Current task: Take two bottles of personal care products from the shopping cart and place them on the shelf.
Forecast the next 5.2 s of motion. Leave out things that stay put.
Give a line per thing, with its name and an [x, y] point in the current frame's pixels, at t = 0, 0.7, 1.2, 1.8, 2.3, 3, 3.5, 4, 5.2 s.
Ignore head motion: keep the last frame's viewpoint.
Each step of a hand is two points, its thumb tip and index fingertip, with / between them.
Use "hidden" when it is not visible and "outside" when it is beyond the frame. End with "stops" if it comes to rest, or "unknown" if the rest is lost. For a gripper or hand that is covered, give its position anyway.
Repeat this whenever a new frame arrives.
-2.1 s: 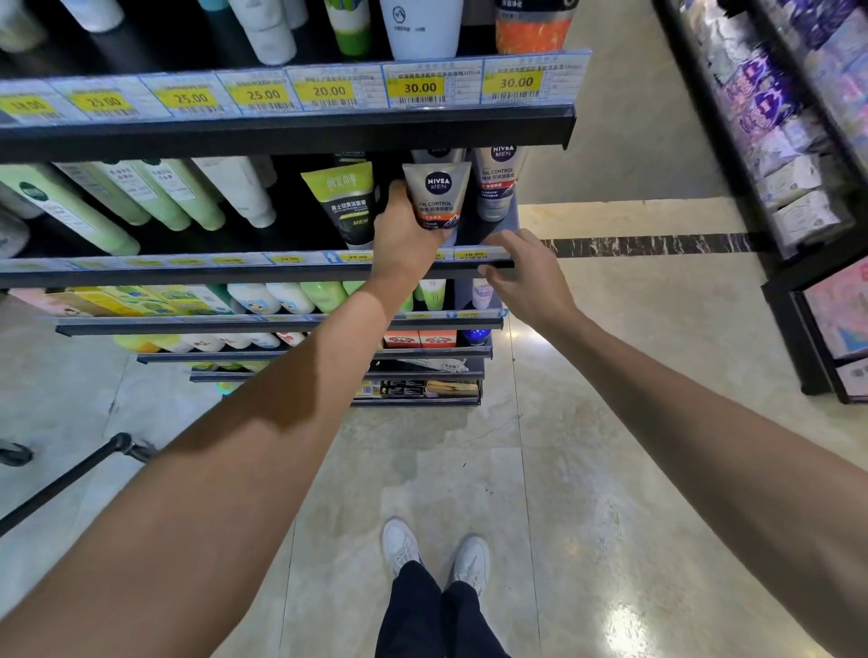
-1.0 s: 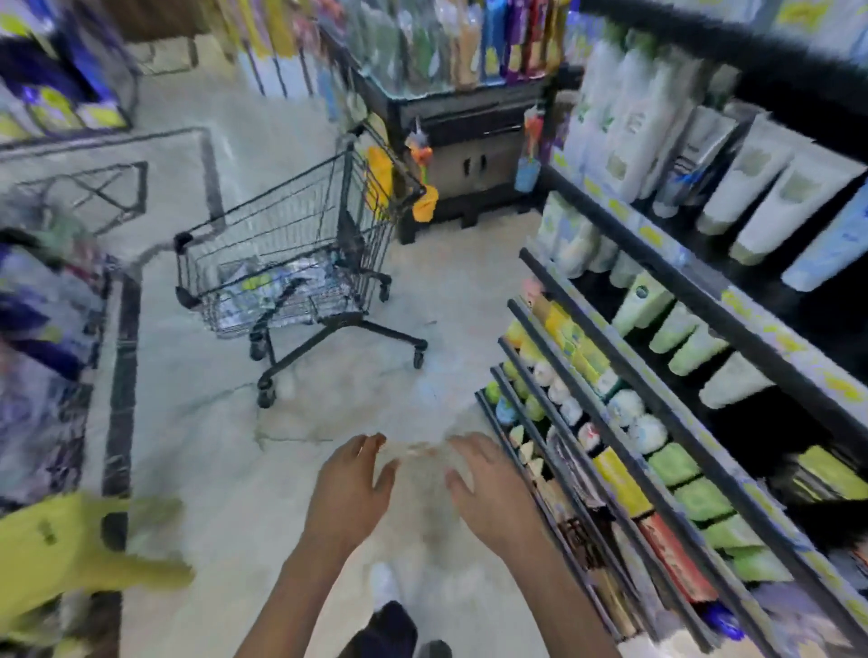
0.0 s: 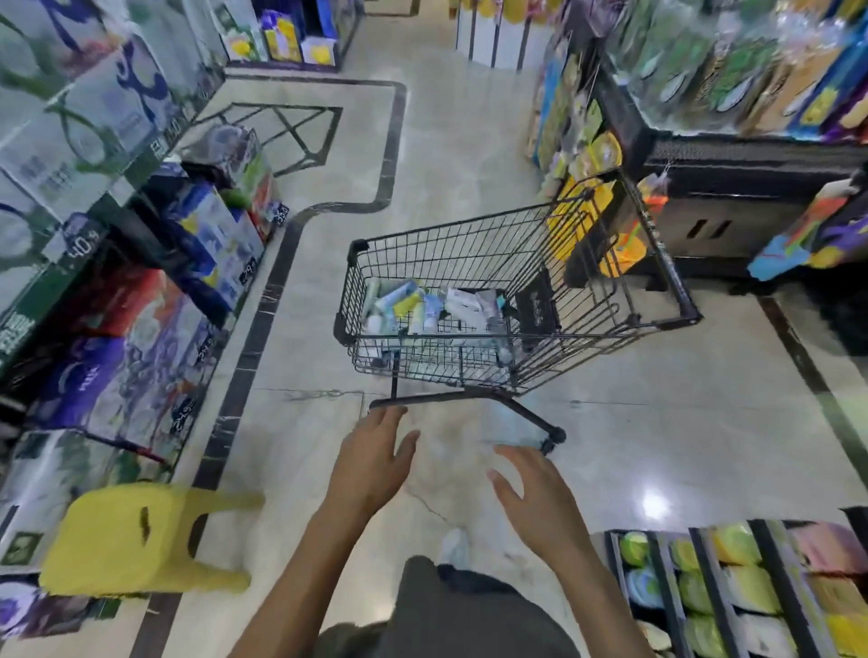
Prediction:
pale green tube with round logo: [416, 319] [416, 319] [416, 319] [414, 314] [416, 257] [434, 216] [492, 298] [605, 482] outside
light blue Nivea tube: [433, 311] [433, 311] [433, 311] [436, 310] [464, 261] [508, 250] [553, 355] [658, 615] outside
left hand: [413, 429]/[402, 408] [400, 294]/[393, 288] [414, 316]/[408, 314] [415, 321]/[407, 320] [414, 261]/[405, 255] [443, 189]/[443, 195] [494, 293]/[505, 296] [628, 476]/[636, 487] outside
right hand: [495, 472]/[495, 449] [433, 279]/[435, 278] [427, 302]/[439, 306] [433, 313]/[440, 314] [450, 260]/[452, 262] [490, 243]/[498, 239] [526, 333]/[545, 342] [631, 588]/[669, 597] outside

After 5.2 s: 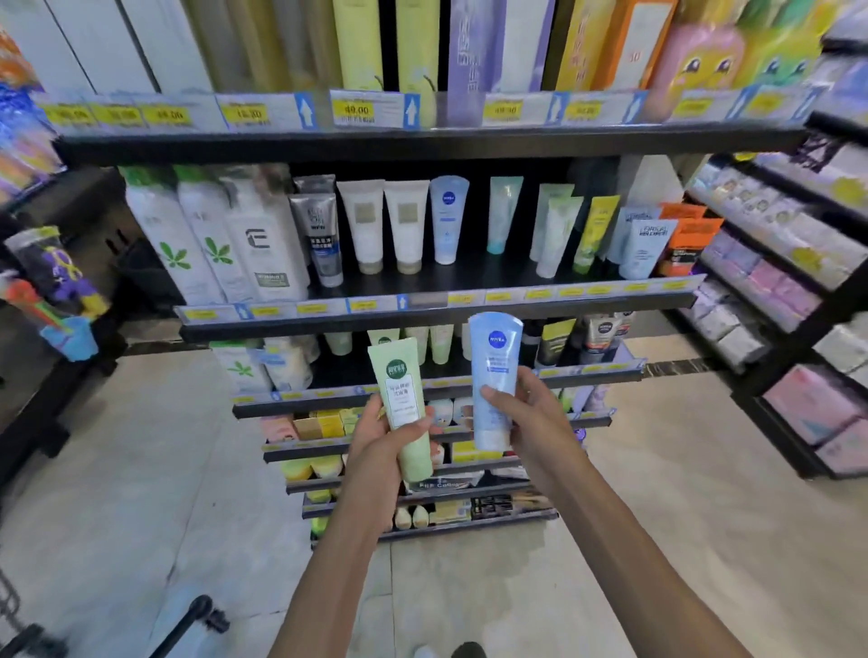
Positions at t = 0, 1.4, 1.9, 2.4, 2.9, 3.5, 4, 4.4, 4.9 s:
pale green tube with round logo: [403, 407] [398, 346] [386, 383] [423, 371] [426, 343] stops
light blue Nivea tube: [494, 380] [450, 238] [444, 270] stops
left hand: [434, 425]/[415, 390] [419, 360]/[403, 333] [409, 400]/[391, 376] [440, 388]/[422, 373] [437, 350]/[422, 339] [432, 364]/[414, 351] [429, 363]/[412, 352] [433, 376]/[407, 360] [386, 514]/[358, 503]
right hand: [482, 393]/[489, 370] [441, 257]/[454, 237] [487, 270]/[488, 264] [483, 374]/[486, 365] [480, 371]/[489, 375] [479, 373]/[490, 374] [479, 374]/[488, 374] [487, 377]/[487, 370] [447, 487]/[429, 474]

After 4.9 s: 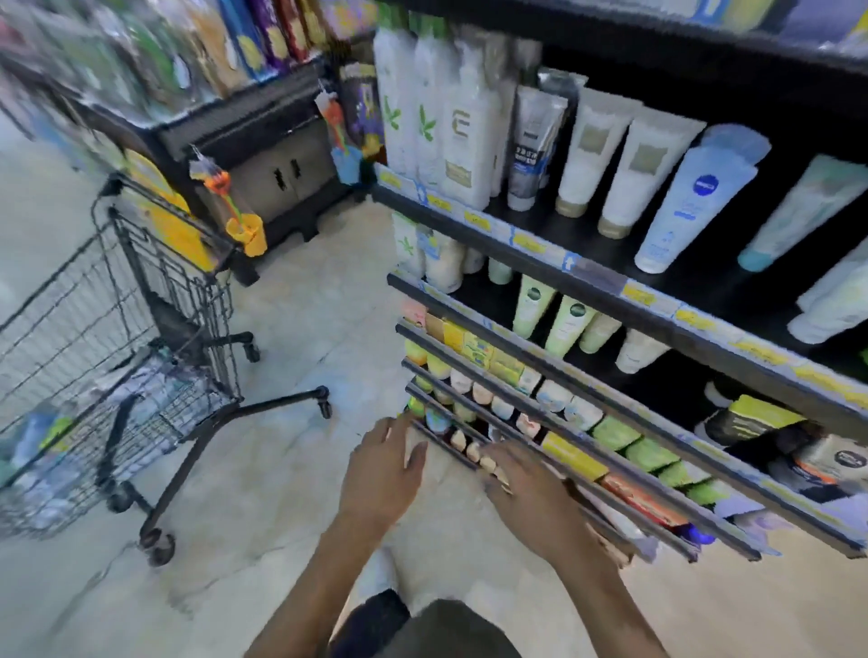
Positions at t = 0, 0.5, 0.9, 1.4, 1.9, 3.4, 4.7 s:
teal and white tube: hidden hidden hidden [44, 470] [44, 470] [35, 441] outside
white tube: hidden hidden [133, 384] [133, 384] [133, 384] [104, 383] outside
left hand: [420, 440]/[409, 414] [123, 553]/[100, 540] outside outside outside [28, 453]/[31, 452] outside
right hand: [483, 465]/[479, 440] [158, 497]/[154, 470] [21, 498]/[25, 475] [52, 408]/[61, 398] outside [103, 380]/[105, 377] outside

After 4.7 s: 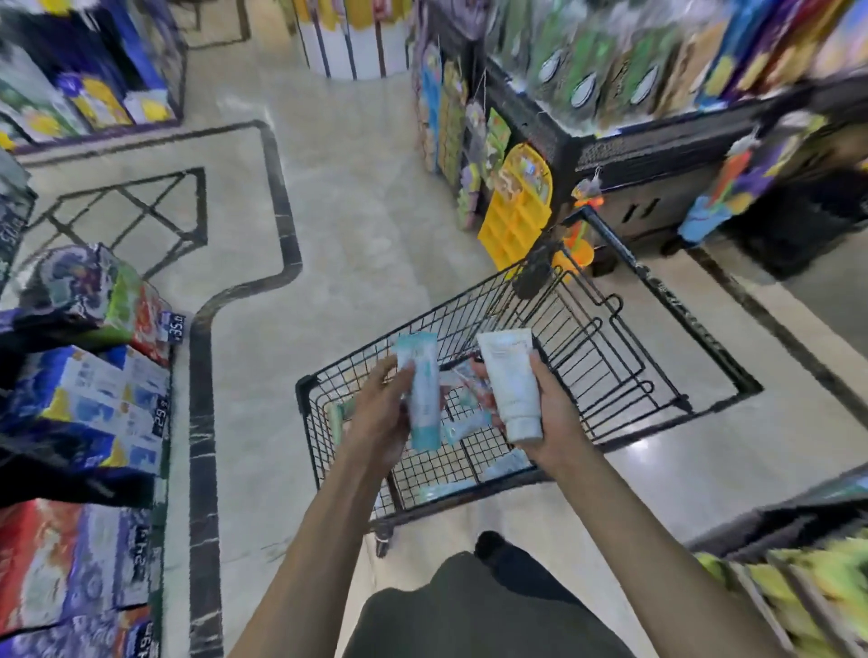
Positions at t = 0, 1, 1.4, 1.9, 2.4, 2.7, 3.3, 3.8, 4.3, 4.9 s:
teal and white tube: [422, 389] outside outside outside outside outside outside outside hidden hidden
white tube: [511, 383] outside outside hidden outside outside outside outside outside outside
left hand: [417, 370]/[417, 361] outside outside outside outside outside outside outside outside unknown
right hand: [525, 353]/[484, 357] outside outside unknown

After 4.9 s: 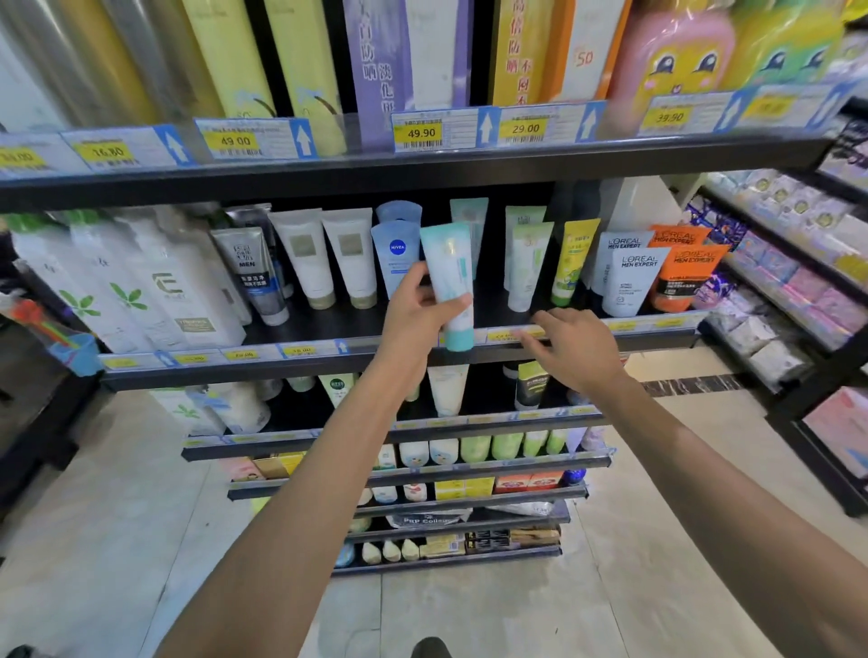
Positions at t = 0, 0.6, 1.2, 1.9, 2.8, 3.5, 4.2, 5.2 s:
teal and white tube: [452, 285] [475, 259] [471, 248] stops
left hand: [467, 304]/[450, 269] [481, 278]/[467, 252] [475, 270]/[459, 249] [413, 373]/[395, 347] outside outside outside outside
right hand: [523, 328]/[542, 329] [524, 326]/[548, 335] [521, 328]/[546, 335] [457, 381]/[452, 368] outside outside outside outside

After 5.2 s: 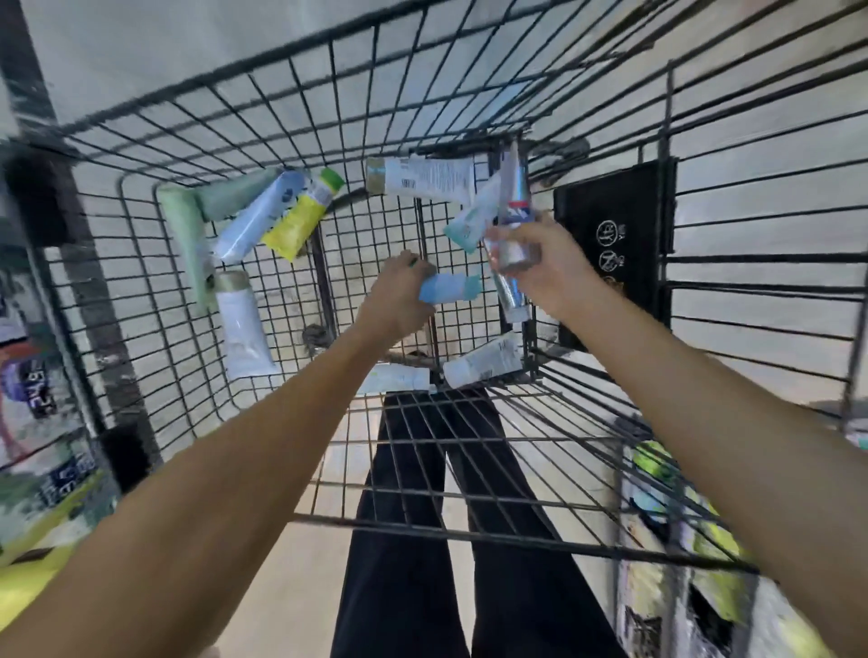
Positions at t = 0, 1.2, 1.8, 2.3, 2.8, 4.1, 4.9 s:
teal and white tube: [445, 289] hidden hidden outside outside outside outside
silver and blue Nivea Men tube: [514, 206] hidden hidden outside outside outside outside

